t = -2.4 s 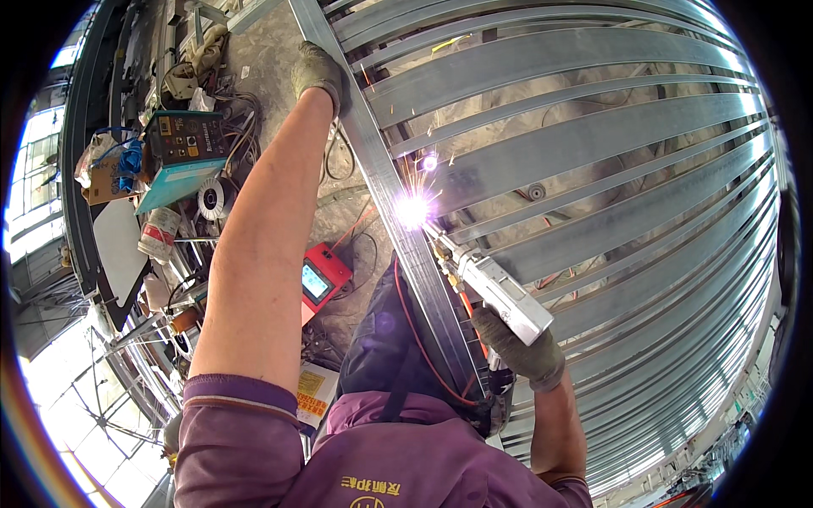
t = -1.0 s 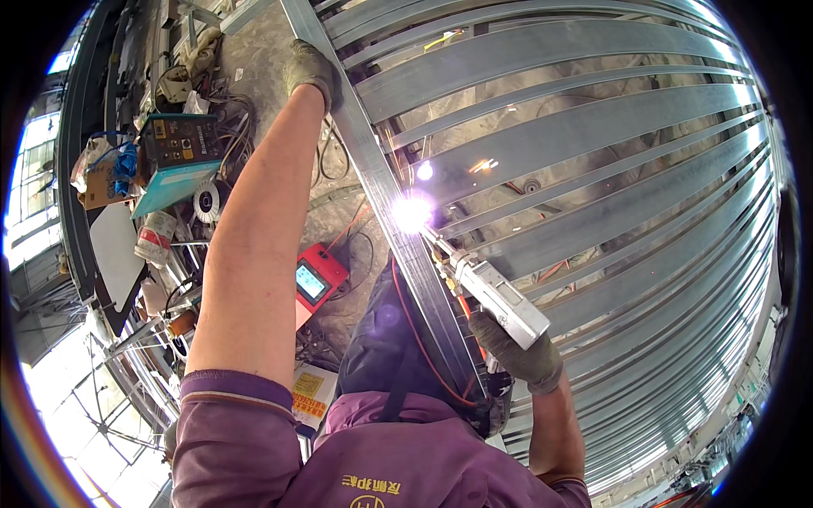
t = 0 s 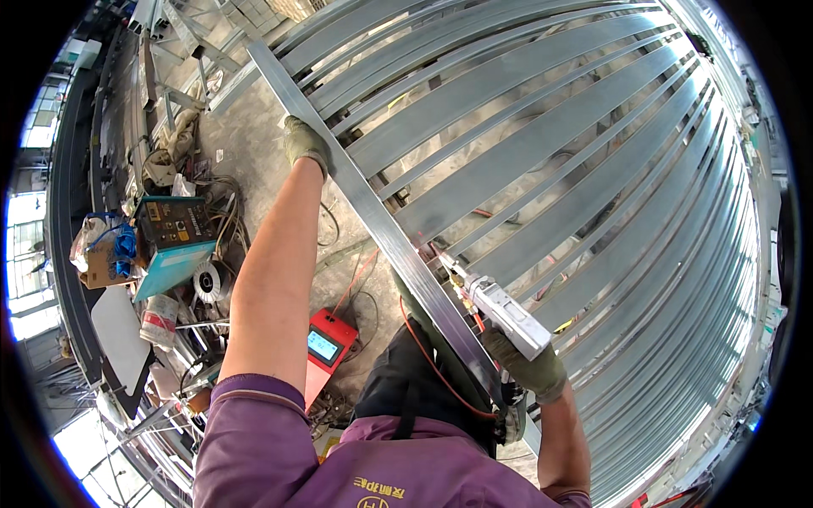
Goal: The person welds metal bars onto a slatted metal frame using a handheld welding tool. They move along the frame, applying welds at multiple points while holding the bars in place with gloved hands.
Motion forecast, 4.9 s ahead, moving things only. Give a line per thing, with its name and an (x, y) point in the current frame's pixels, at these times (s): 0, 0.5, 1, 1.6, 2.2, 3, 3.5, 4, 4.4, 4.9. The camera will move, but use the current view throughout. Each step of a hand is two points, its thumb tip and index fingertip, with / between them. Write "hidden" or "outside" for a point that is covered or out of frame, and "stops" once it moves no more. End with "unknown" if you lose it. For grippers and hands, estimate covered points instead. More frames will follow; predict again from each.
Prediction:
silver handheld laser welding gun: (507, 315) (566, 296) (519, 295) (511, 287) (507, 290) (509, 295) (511, 300) (533, 309) (527, 318) (524, 315)
left hand: (288, 115)/(309, 121) (353, 211)/(372, 221) (343, 226)/(363, 232) (345, 223)/(355, 231) (354, 219)/(360, 230) (349, 220)/(364, 226) (347, 221)/(366, 226) (343, 223)/(358, 221) (335, 220)/(354, 214) (335, 217)/(352, 215)
right hand: (488, 342)/(489, 325) (549, 324)/(544, 308) (511, 324)/(501, 304) (505, 313)/(495, 303) (501, 324)/(484, 308) (500, 328)/(488, 312) (503, 330)/(491, 309) (523, 333)/(511, 315) (517, 342)/(508, 320) (512, 342)/(502, 323)

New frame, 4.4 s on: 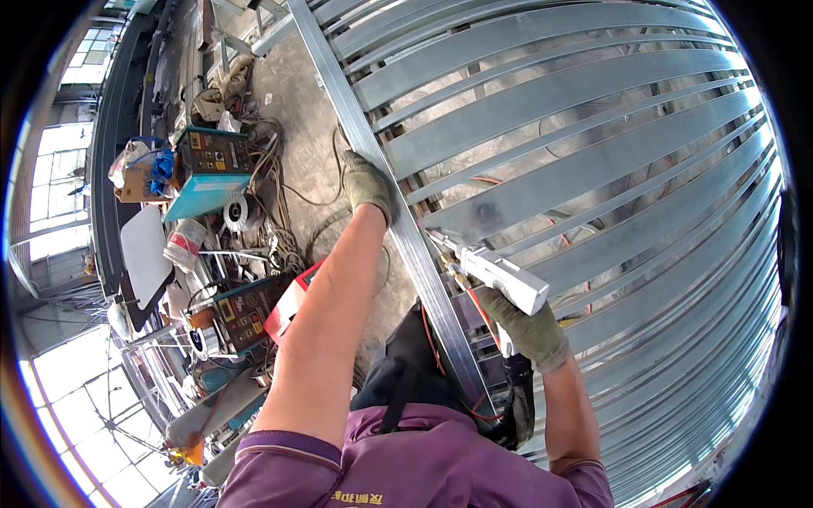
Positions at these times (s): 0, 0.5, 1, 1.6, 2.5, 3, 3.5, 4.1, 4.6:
silver handheld laser welding gun: (502, 277) (498, 272) (492, 273) (493, 277) (499, 284) (500, 288) (501, 291) stops
right hand: (484, 299)/(482, 276) (477, 297)/(474, 277) (473, 301)/(470, 279) (474, 305)/(473, 282) (477, 312)/(478, 286) (478, 316)/(478, 290) (480, 318)/(479, 289) (481, 321)/(481, 291) (483, 326)/(483, 297)

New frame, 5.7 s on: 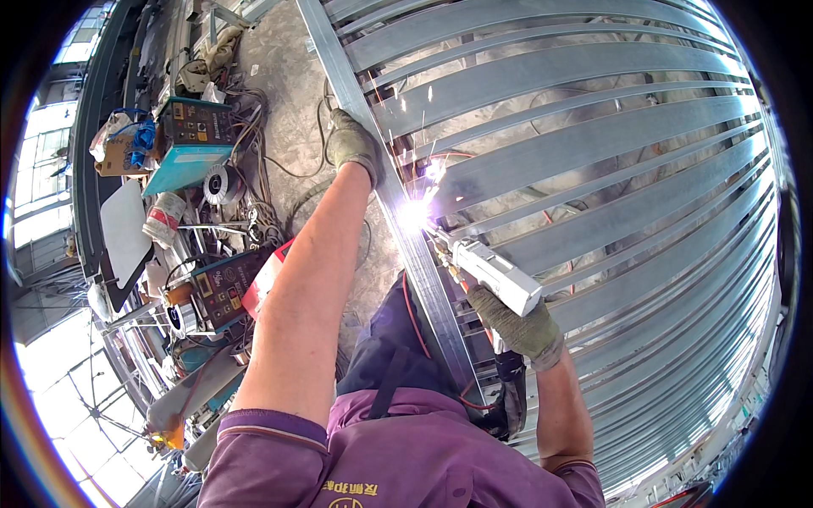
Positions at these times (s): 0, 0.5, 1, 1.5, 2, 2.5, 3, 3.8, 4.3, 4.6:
silver handheld laser welding gun: (494, 274) (495, 279) (494, 283) (497, 291) (513, 327) (505, 308) (502, 298) stops
left hand: (337, 109)/(355, 114) (336, 109)/(352, 116) (332, 107)/(354, 110) (340, 113)/(356, 113) (345, 107)/(366, 114) (357, 162)/(383, 170) (350, 166)/(363, 185) (350, 166)/(358, 186) (350, 163)/(364, 185) (348, 164)/(366, 183)
right hand: (474, 305)/(473, 276) (474, 305)/(474, 279) (475, 315)/(475, 281) (471, 317)/(475, 289) (485, 346)/(493, 322) (482, 332)/(487, 303) (483, 324)/(481, 301) (477, 324)/(474, 300) stops

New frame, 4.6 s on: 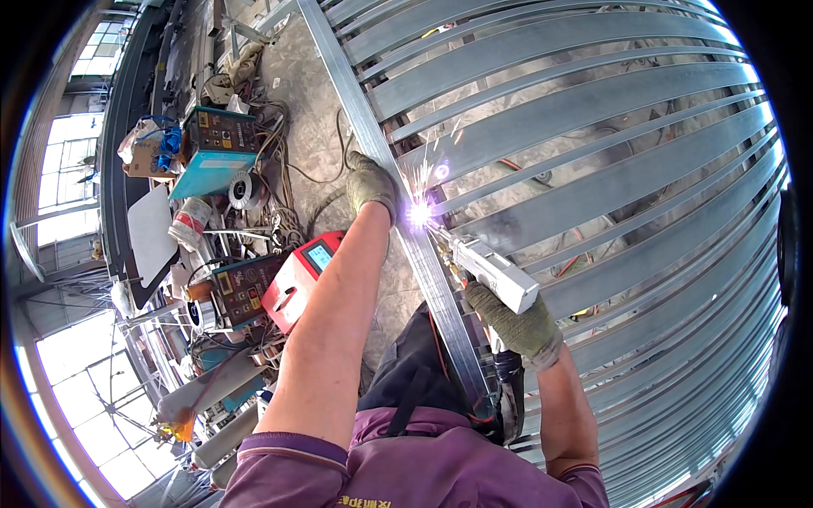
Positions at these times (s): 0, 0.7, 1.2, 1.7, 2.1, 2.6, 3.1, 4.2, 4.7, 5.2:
silver handheld laser welding gun: (494, 273) (498, 278) (496, 280) (512, 295) (507, 295) (505, 296) (501, 296) (504, 302) (507, 304) (509, 309)
left hand: (355, 153)/(375, 174) (357, 151)/(373, 171) (354, 151)/(373, 170) (362, 147)/(367, 163) (383, 175)/(367, 157) (369, 148)/(365, 159) (381, 156)/(362, 155) (377, 157)/(356, 150) (360, 145)/(365, 153) (376, 155)/(365, 153)
right hand: (471, 299)/(472, 273) (473, 302)/(474, 275) (473, 303)/(473, 277) (490, 319)/(490, 292) (485, 317)/(482, 297) (481, 320)/(481, 298) (479, 324)/(480, 298) (481, 328)/(481, 300) (484, 330)/(483, 303) (486, 335)/(484, 309)

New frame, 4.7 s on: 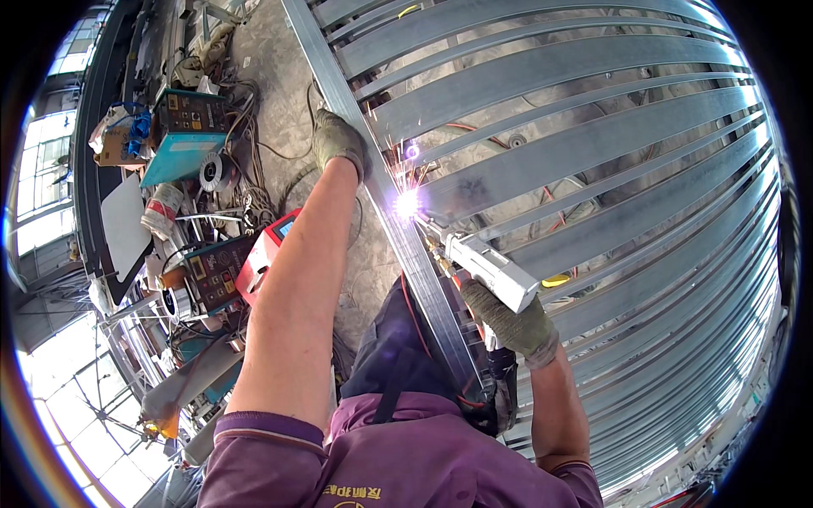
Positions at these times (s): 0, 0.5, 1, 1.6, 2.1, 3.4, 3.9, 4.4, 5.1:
silver handheld laser welding gun: (490, 269) (492, 274) (493, 278) (494, 283) (496, 286) (500, 296) (502, 300) (501, 303) (519, 319)
left hand: (329, 111)/(334, 121) (346, 121)/(335, 121) (358, 142)/(343, 128) (348, 126)/(336, 118) (356, 128)/(343, 123) (356, 124)/(335, 116) (346, 109)/(340, 118) (338, 106)/(333, 115) (348, 107)/(350, 109)
right hand: (466, 298)/(464, 269) (469, 303)/(466, 275) (470, 307)/(469, 275) (471, 311)/(469, 282) (474, 314)/(472, 285) (478, 322)/(476, 296) (479, 325)/(480, 296) (479, 326)/(478, 301) (495, 340)/(497, 319)

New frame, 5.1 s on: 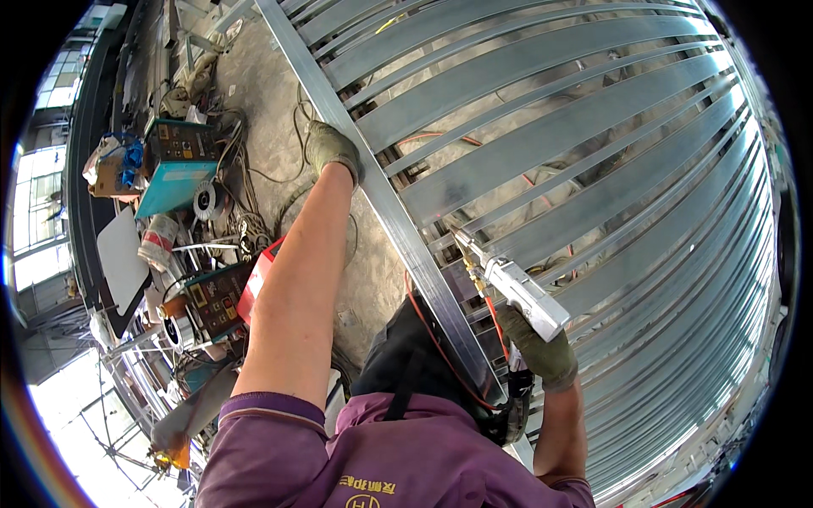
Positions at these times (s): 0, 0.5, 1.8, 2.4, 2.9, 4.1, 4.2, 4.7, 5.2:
silver handheld laser welding gun: (523, 296) (516, 323) (497, 319) (529, 347) (515, 360) (543, 310) (541, 289) (514, 287) (514, 289)
left hand: (340, 118)/(341, 121) (330, 112)/(354, 120) (360, 117)/(365, 135) (353, 116)/(357, 134) (356, 121)/(352, 143) (351, 122)/(346, 143) stops
right hand: (503, 319)/(502, 300) (485, 339)/(492, 322) (465, 333)/(480, 319) (501, 370)/(510, 353) (493, 374)/(503, 362) (520, 337)/(519, 319) (522, 320)/(518, 300) (501, 314)/(496, 292) (499, 313)/(491, 295)

